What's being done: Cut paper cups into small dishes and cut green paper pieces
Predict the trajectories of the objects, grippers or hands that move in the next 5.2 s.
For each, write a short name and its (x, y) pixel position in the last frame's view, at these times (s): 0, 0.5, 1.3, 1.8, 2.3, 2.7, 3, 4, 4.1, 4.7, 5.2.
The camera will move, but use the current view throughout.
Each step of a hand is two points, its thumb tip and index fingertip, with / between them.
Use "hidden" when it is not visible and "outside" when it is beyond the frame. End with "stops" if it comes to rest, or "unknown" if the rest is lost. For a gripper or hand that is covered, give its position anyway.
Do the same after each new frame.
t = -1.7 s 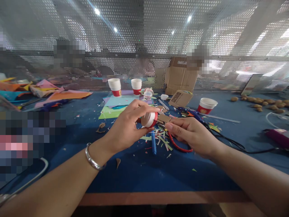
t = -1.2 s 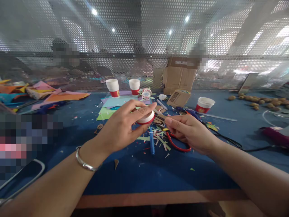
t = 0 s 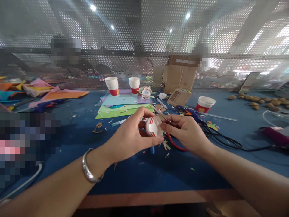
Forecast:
small white paper cup dish with red stripes: (154, 127) (147, 118) (146, 119) (146, 120) (145, 122) (142, 122) (141, 121) (155, 127) (155, 127) (156, 134) (148, 123)
small metal snips with dark red handle: (166, 119) (163, 121) (162, 120) (161, 120) (163, 122) (161, 124) (161, 124) (166, 118) (165, 118) (170, 117) (163, 117)
left hand: (164, 142)/(154, 121) (157, 133)/(150, 114) (151, 135)/(152, 112) (151, 137)/(151, 113) (150, 141)/(152, 115) (147, 138)/(150, 117) (144, 136)/(150, 118) (164, 138)/(160, 119) (162, 133)/(160, 120) (164, 135)/(163, 125) (154, 119)/(147, 116)
right hand: (159, 125)/(163, 130) (162, 121)/(169, 134) (163, 121)/(172, 135) (162, 123)/(174, 136) (161, 124)/(178, 136) (160, 127)/(177, 137) (162, 126)/(178, 138) (159, 127)/(162, 128) (159, 128)/(161, 130) (164, 130)/(169, 133) (164, 120)/(166, 128)

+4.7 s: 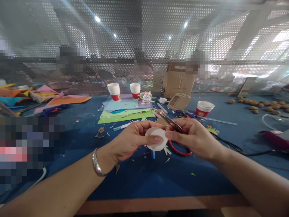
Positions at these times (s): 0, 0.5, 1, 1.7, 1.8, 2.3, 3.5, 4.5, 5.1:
small white paper cup dish with red stripes: (156, 139) (149, 128) (154, 131) (156, 132) (156, 132) (152, 130) (151, 121) (143, 119) (146, 119)
small metal snips with dark red handle: (170, 122) (163, 122) (168, 127) (169, 128) (169, 128) (169, 120) (165, 120) (168, 122) (168, 123)
left hand: (164, 140)/(163, 130) (155, 124)/(148, 121) (161, 131)/(152, 126) (162, 131)/(153, 125) (161, 132)/(154, 126) (160, 129)/(154, 122) (158, 134)/(154, 116) (150, 129)/(147, 112) (154, 127)/(150, 112)
right hand: (163, 135)/(169, 138) (164, 125)/(166, 132) (164, 131)/(169, 137) (166, 133)/(177, 140) (166, 133)/(176, 140) (169, 123)/(175, 134) (164, 121)/(167, 129) (165, 125)/(170, 129) (165, 126)/(169, 130)

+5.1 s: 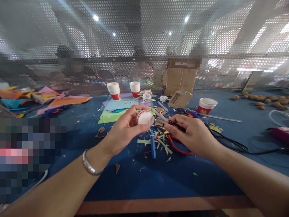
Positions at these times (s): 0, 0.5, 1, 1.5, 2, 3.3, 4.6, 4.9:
small white paper cup dish with red stripes: (145, 119) (145, 121) (146, 123) (147, 123) (143, 125) stops
small metal snips with dark red handle: (168, 122) (165, 124) (165, 124) (166, 122) (164, 128) stops
left hand: (153, 126)/(149, 111) (153, 127)/(153, 115) (153, 128)/(154, 116) (153, 129)/(156, 116) (150, 126)/(152, 117) (150, 128)/(154, 118) stops
right hand: (165, 126)/(169, 129) (165, 127)/(171, 134) (165, 127)/(171, 135) (166, 126)/(169, 134) (163, 131)/(169, 140) (163, 130)/(168, 138) (162, 133)/(168, 140) (163, 132)/(169, 141)

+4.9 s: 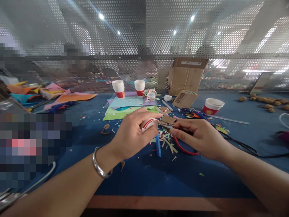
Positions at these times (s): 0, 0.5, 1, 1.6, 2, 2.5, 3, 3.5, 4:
small white paper cup dish with red stripes: (149, 125) (153, 128) (153, 125) (160, 128) (161, 130) (161, 132) (158, 134) (158, 136) (157, 139)
left hand: (156, 127)/(162, 117) (164, 126)/(166, 115) (162, 121)/(160, 116) (165, 125)/(157, 121) (166, 128)/(157, 124) (167, 127)/(158, 123) (167, 128)/(158, 126) (166, 127)/(158, 128) (166, 133)/(158, 132)
right hand: (171, 130)/(175, 139) (174, 128)/(179, 137) (174, 126)/(177, 132) (172, 132)/(176, 133) (174, 135)/(176, 134) (174, 130)/(177, 134) (173, 132)/(178, 135) (173, 131)/(179, 136) (171, 136)/(176, 139)

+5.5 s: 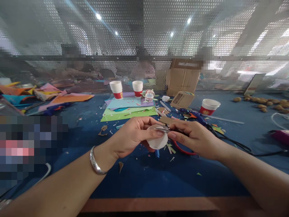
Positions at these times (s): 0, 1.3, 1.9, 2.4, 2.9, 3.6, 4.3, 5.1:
small white paper cup dish with red stripes: (157, 137) (158, 138) (157, 135) (158, 141) (158, 144) (156, 152) (150, 137) (157, 143)
small metal snips with dark red handle: (166, 129) (168, 128) (174, 125) (172, 129) (170, 136) (165, 144) (178, 124) (169, 130)
left hand: (166, 132)/(163, 131) (167, 132)/(164, 120) (167, 132)/(159, 125) (169, 137)/(163, 123) (172, 140)/(166, 126) (170, 150)/(164, 133) (164, 134)/(157, 126) (170, 138)/(163, 133)
right hand: (167, 133)/(170, 139) (167, 134)/(171, 140) (169, 133)/(172, 133) (167, 134)/(167, 137) (170, 144)/(169, 144) (169, 153)/(168, 153) (171, 131)/(177, 136) (167, 136)/(169, 140)

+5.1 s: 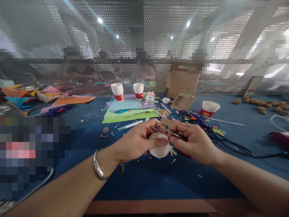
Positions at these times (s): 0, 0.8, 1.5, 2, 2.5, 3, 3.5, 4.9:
small white paper cup dish with red stripes: (159, 145) (161, 133) (161, 133) (152, 127) (155, 131) (161, 128) (146, 115) (159, 130)
small metal snips with dark red handle: (171, 132) (176, 130) (174, 116) (170, 125) (171, 121) (169, 118) (169, 142) (166, 161)
left hand: (171, 140)/(165, 135) (165, 132)/(157, 127) (166, 129)/(160, 124) (158, 124)/(153, 116) (159, 126)/(158, 121) (161, 127)/(162, 119) (140, 106)/(146, 108) (160, 118)/(163, 128)
right hand: (168, 138)/(170, 142) (172, 137)/(176, 138) (177, 121)/(182, 131) (169, 131)/(176, 138) (172, 124)/(177, 133) (169, 124)/(170, 128) (166, 149)/(171, 150) (170, 141)/(164, 140)

